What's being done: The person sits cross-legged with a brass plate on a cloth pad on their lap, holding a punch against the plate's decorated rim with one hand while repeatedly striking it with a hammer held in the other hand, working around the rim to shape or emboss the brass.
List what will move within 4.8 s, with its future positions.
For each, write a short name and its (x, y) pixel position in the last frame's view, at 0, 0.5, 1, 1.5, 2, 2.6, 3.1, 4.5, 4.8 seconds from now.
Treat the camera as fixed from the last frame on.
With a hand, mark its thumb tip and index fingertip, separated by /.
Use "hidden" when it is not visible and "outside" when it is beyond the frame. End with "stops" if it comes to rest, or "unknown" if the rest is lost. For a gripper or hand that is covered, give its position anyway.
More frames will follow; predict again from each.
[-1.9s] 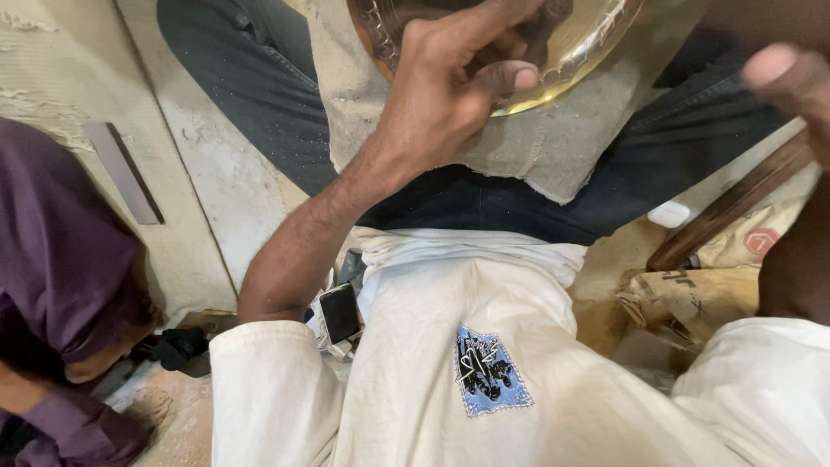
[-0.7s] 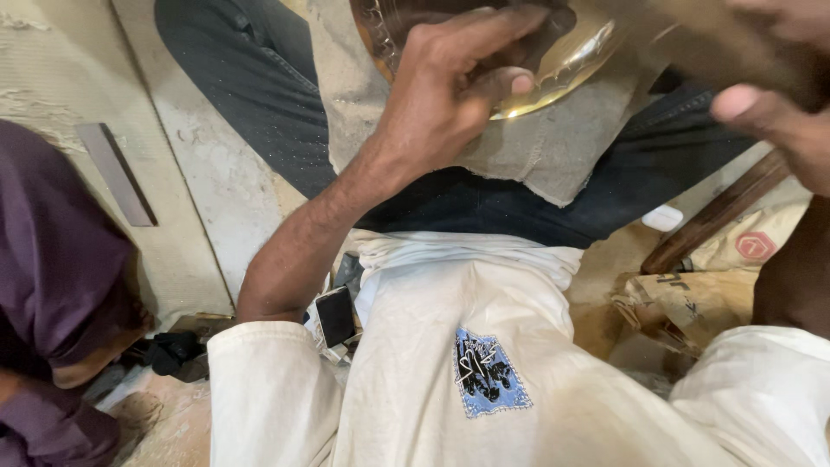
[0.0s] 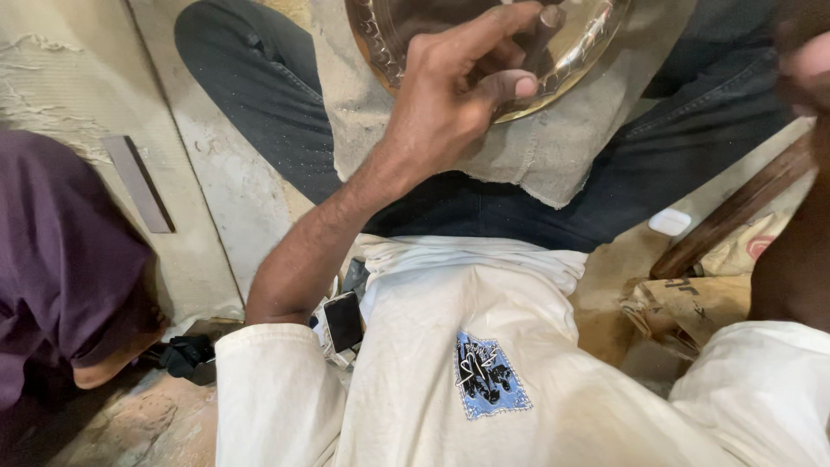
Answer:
round brass plate: (486, 19) (486, 19) (486, 19) (486, 19) (486, 19) outside (488, 10) stops
wooden striking stick: (804, 26) (778, 30) (753, 38) (671, 37) (711, 41) outside (750, 32) (701, 123) (594, 94)
small metal punch: (542, 32) (538, 32) (541, 34) (540, 41) (547, 41) outside outside (507, 61) (509, 62)
left hand: (536, 79)/(542, 4) (531, 77)/(534, 2) (531, 81)/(537, 5) (531, 82)/(534, 27) (528, 79)/(540, 24) (372, 28)/outside (452, 45)/outside (475, 102)/(511, 26) (473, 97)/(507, 36)
right hand: (726, 97)/(722, 72) (711, 97)/(735, 55) (711, 96)/(700, 90) (738, 93)/(743, 62) (711, 122)/(729, 38) (703, 52)/outside (653, 113)/(729, 48) (620, 203)/(630, 180) (594, 220)/(610, 191)

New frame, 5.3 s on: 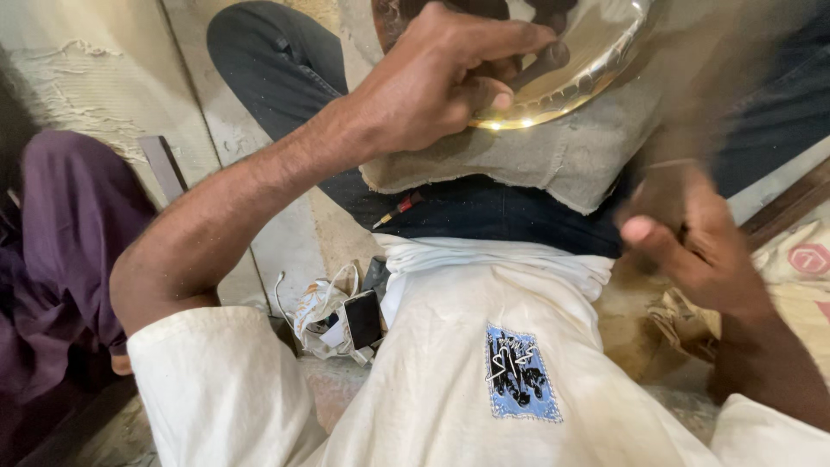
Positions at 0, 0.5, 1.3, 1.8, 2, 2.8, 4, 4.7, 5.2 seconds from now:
wooden striking stick: (694, 104) (725, 92) (747, 86) (728, 82) (704, 88) (617, 86) (757, 79) (698, 75) (741, 55)
small metal punch: (542, 64) (544, 67) (552, 65) (553, 61) (553, 60) (549, 64) (560, 55) (559, 57) (556, 51)
left hand: (506, 97)/(546, 31) (507, 100)/(551, 31) (521, 98)/(561, 28) (520, 96)/(559, 24) (519, 97)/(558, 26) (521, 89)/(557, 42) (534, 93)/(565, 22) (524, 95)/(562, 31) (533, 90)/(555, 18)
right hand: (641, 228)/(647, 208) (634, 227)/(643, 202) (675, 202)/(677, 172) (639, 203)/(647, 182) (648, 212)/(652, 188) (629, 226)/(640, 199) (668, 195)/(680, 167) (662, 201)/(666, 180) (715, 155)/(745, 134)

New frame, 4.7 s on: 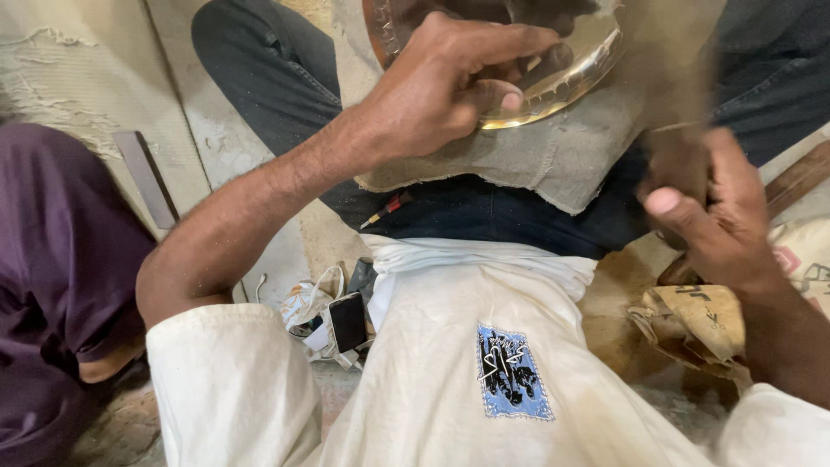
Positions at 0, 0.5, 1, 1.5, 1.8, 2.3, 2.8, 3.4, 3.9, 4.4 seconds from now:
wooden striking stick: (677, 84) (716, 66) (626, 55) (735, 55) (713, 55) (634, 50) (736, 49) (731, 53) (674, 47) (755, 51)
small metal punch: (547, 62) (544, 57) (534, 53) (543, 45) (544, 43) (542, 54) (547, 47) stops
left hand: (513, 98)/(550, 37) (522, 94)/(544, 24) (522, 96)/(539, 34) (526, 91)/(537, 18) (524, 85)/(535, 16) (528, 90)/(545, 27) (528, 91)/(542, 17) (541, 87)/(547, 13) (532, 84)/(541, 21) (538, 85)/(546, 12)
right hand: (643, 204)/(647, 184) (692, 161)/(719, 142) (676, 152)/(698, 122) (707, 132)/(716, 94) (713, 126)/(726, 62) (671, 141)/(693, 71) (700, 124)/(742, 38) (696, 124)/(729, 35) (723, 112)/(749, 65) (748, 98)/(756, 76)

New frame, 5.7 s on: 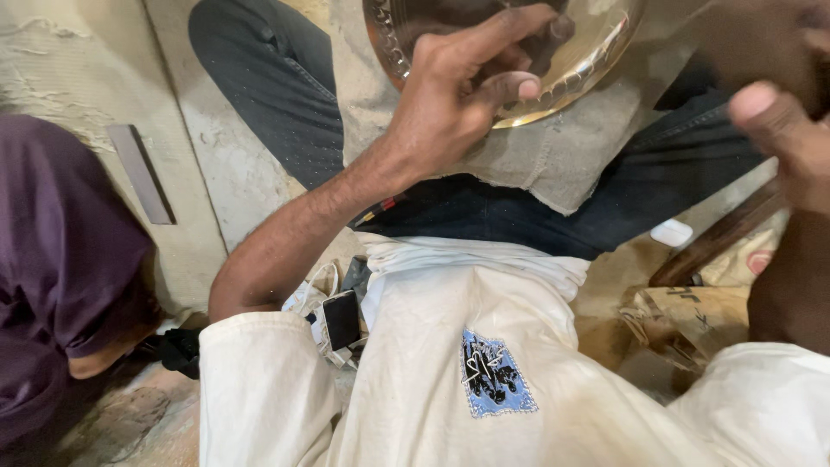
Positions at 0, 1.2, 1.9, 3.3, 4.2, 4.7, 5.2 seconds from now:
wooden striking stick: (765, 45) (758, 41) (739, 45) (696, 26) (752, 34) (680, 46) (793, 31)
small metal punch: (550, 40) (538, 49) (549, 49) (520, 36) (555, 46) (557, 64) (538, 39)
left hand: (544, 83)/(551, 12) (531, 98)/(545, 20) (526, 97)/(543, 32) (518, 83)/(511, 14) (541, 94)/(556, 23) (539, 98)/(558, 43) (533, 88)/(530, 16)
right hand: (729, 99)/(738, 72) (714, 96)/(765, 30) (687, 93)/(714, 18) (688, 82)/(704, 43) (704, 102)/(726, 31) (708, 114)/(735, 35) (717, 93)/(739, 19)

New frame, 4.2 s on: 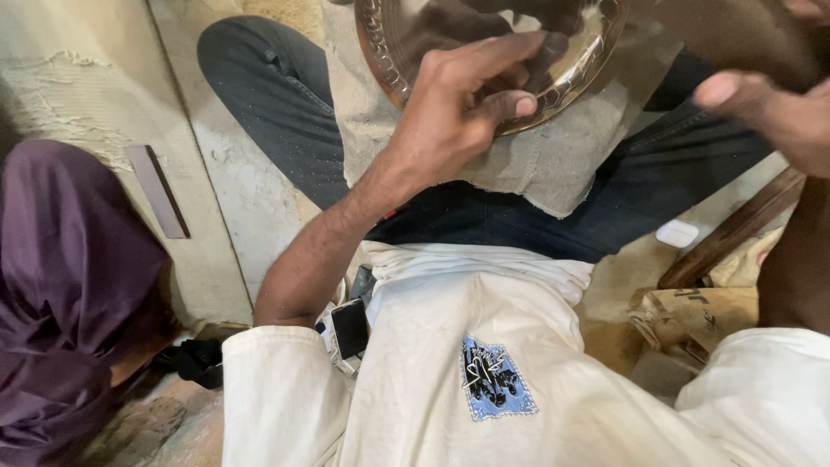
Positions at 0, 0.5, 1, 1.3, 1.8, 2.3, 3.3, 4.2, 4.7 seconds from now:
round brass plate: (488, 29) (488, 29) (488, 29) (488, 29) (488, 29) (488, 29) outside (491, 24) (491, 24)
wooden striking stick: (739, 36) (668, 51) (780, 31) (738, 27) (677, 29) (737, 20) hidden (680, 82) (704, 131)
small metal punch: (545, 56) (548, 73) (528, 50) (530, 48) (529, 50) (535, 48) (376, 11) (519, 76) (497, 70)
left hand: (534, 102)/(544, 35) (532, 106)/(547, 53) (526, 97)/(519, 29) (528, 96)/(517, 25) (523, 91)/(528, 39) (528, 92)/(524, 30) (396, 48)/outside (505, 123)/(530, 46) (488, 108)/(510, 42)
right hand: (695, 104)/(714, 34) (699, 116)/(722, 38) (708, 95)/(727, 22) (707, 90)/(718, 23) (715, 93)/(722, 25) (712, 92)/(714, 21) (658, 113)/(666, 82) (623, 186)/(643, 167) (673, 157)/(666, 141)

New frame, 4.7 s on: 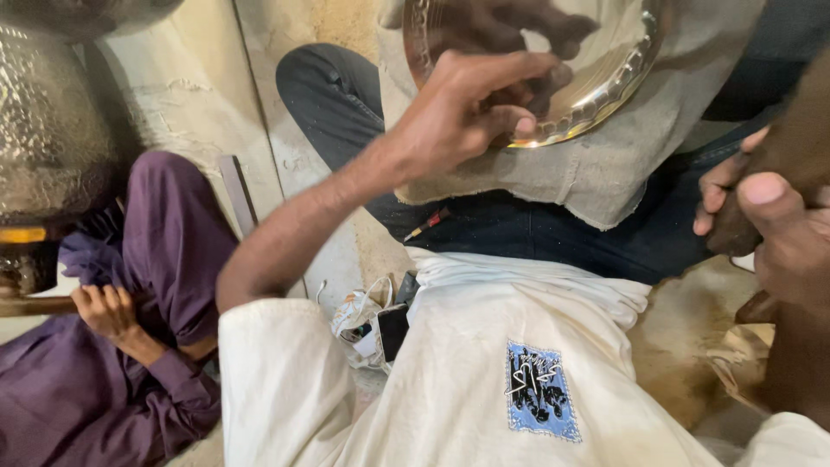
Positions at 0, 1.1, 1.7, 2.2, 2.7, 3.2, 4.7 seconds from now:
wooden striking stick: (791, 143) (697, 110) (642, 97) (661, 102) (750, 119) (783, 117) (750, 97)
small metal punch: (549, 84) (554, 80) (557, 87) (570, 97) (573, 86) (575, 86) (565, 83)
left hand: (538, 122)/(563, 57) (541, 120)/(555, 52) (546, 116)/(563, 63) (557, 127)/(584, 73) (558, 123)/(568, 53) (557, 125)/(570, 57) (557, 123)/(573, 60)
right hand: (751, 172)/(745, 154) (678, 207)/(708, 161) (679, 197)/(698, 158) (700, 208)/(720, 174) (711, 199)/(735, 159) (721, 208)/(724, 199) (723, 174)/(722, 161)

